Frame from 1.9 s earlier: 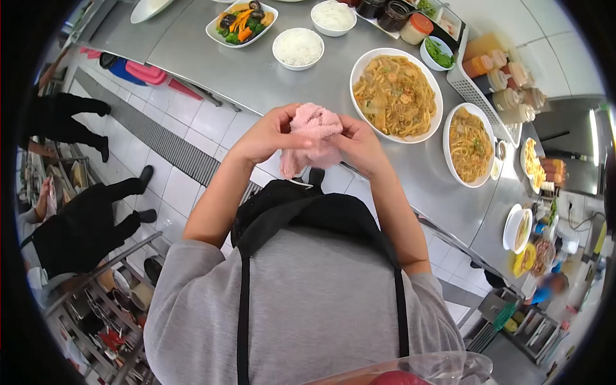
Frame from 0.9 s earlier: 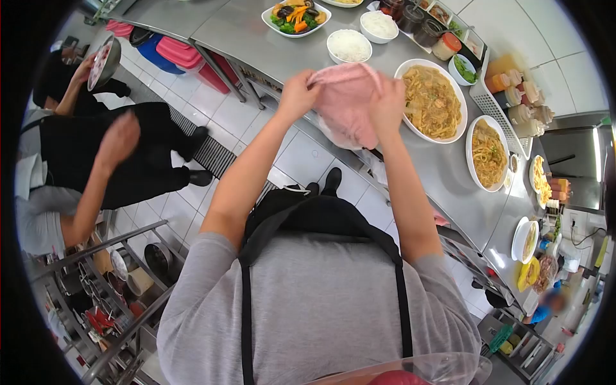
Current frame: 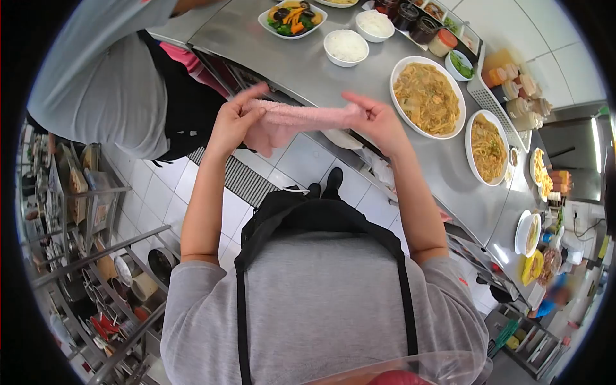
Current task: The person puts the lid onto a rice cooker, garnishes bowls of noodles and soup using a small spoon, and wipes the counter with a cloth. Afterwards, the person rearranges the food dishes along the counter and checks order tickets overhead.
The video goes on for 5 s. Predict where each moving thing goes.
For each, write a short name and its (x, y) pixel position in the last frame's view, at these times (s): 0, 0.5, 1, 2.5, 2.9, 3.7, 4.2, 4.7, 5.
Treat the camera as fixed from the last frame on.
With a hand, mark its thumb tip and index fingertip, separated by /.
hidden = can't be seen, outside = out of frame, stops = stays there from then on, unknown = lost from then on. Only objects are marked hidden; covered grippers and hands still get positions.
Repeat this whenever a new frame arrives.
pink cloth: (294, 119) (336, 138) (381, 114) (377, 102) (377, 78) (438, 187) (440, 176) (428, 193) (414, 165)
white bowl of fried noodles with scallions: (487, 147) (487, 147) (487, 147) (487, 147) (487, 147) (485, 186) (482, 188) (478, 184) (473, 176)
left hand: (262, 109)/(256, 77) (325, 116)/(346, 121) (397, 85)/(395, 85) (401, 84)/(396, 90) (396, 58)/(389, 69) (480, 163)/(474, 155) (479, 163)/(468, 163) (470, 170)/(456, 174) (459, 139)/(452, 133)
right hand: (353, 111)/(348, 87) (330, 161)/(331, 151) (438, 128)/(445, 128) (457, 156)/(454, 154) (493, 186)/(492, 187) (495, 213)/(496, 204) (500, 213)/(500, 200) (501, 195)/(497, 183) (505, 193)/(500, 182)

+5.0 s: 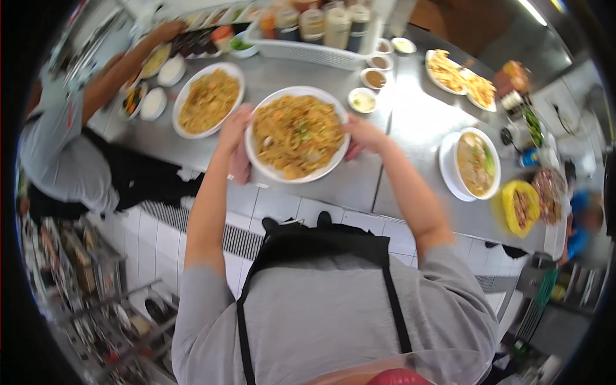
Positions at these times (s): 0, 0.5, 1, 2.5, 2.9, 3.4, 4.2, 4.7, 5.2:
pink cloth: (240, 159) (252, 143) (263, 138) (250, 125) stops
white bowl of fried noodles with scallions: (297, 134) (346, 168) (399, 152) (406, 142) stops
white soup bowl with underplate: (474, 164) (474, 164) (474, 164) (491, 175) (481, 167) (336, 148) (297, 133) (294, 114) (294, 114)
left hand: (245, 110)/(248, 108) (260, 124)/(252, 109) (277, 121)/(271, 105) (474, 172)/(466, 176) (467, 176)/(450, 179) (278, 154)/(288, 157) (252, 122)/(266, 134) (188, 145)/(195, 146) (181, 136)/(182, 129)
right hand: (341, 128)/(336, 119) (388, 188)/(387, 164) (426, 184)/(428, 170) (514, 158)/(505, 156) (508, 137)/(495, 138) (386, 116)/(373, 119) (341, 119)/(336, 119) (300, 56)/(308, 51) (224, 74)/(230, 74)

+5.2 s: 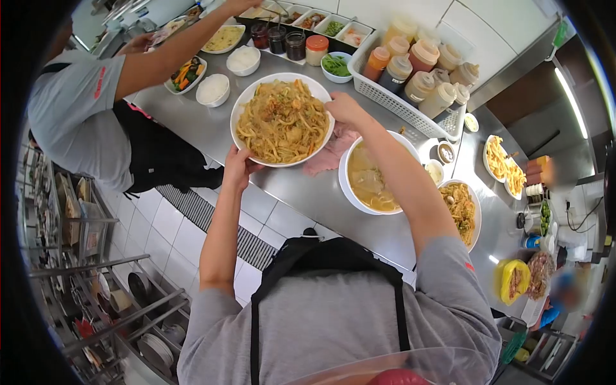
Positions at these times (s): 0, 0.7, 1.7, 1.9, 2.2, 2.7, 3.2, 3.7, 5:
pink cloth: (330, 151) (330, 151) (330, 151) (330, 151) (330, 151) (314, 162) (297, 97) (409, 245) (466, 267)
white bowl of fried noodles: (282, 119) (484, 241) (507, 233) (509, 234) (508, 233) (508, 233) (508, 233) (508, 233) (488, 275)
white bowl of fried noodles with scallions: (457, 215) hidden (472, 209) (477, 204) stops
left hand: (251, 149)/(251, 138) (474, 239)/(470, 220) (464, 228)/(458, 212) (473, 225)/(466, 210) (414, 232)/(410, 220) (297, 152)/(282, 144) (278, 76)/(286, 77) (414, 229)/(411, 209) (496, 248)/(488, 248)
right hand: (323, 101)/(326, 102) (499, 262)/(498, 250) (509, 256)/(508, 252) (511, 258)/(509, 253) (499, 268)/(493, 264) (492, 266)/(488, 261) (479, 272)/(478, 269) (507, 259)/(502, 262) (498, 294)/(501, 282)

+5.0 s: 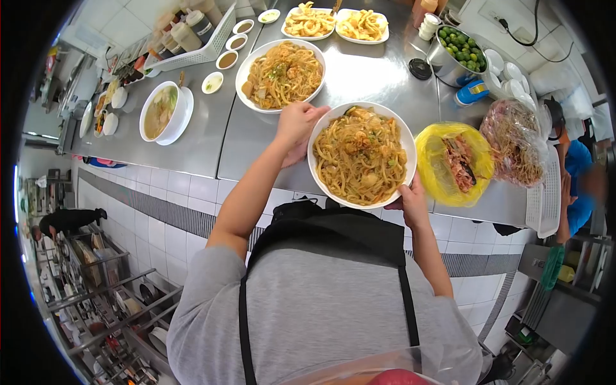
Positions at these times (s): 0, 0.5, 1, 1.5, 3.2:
pink cloth: (296, 152) (290, 139) (297, 142) (286, 143) (187, 136)
white bowl of fried noodles: (362, 155) (362, 155) (362, 155) (370, 128) hidden
left hand: (322, 107)/(318, 114) (331, 113)/(329, 110) (294, 148)/(298, 138) (288, 144)/(286, 136) (213, 138)/(212, 132)
right hand: (398, 180)/(405, 159) (399, 182)/(404, 161) (402, 184)/(403, 172) (401, 159)/(400, 151) unknown

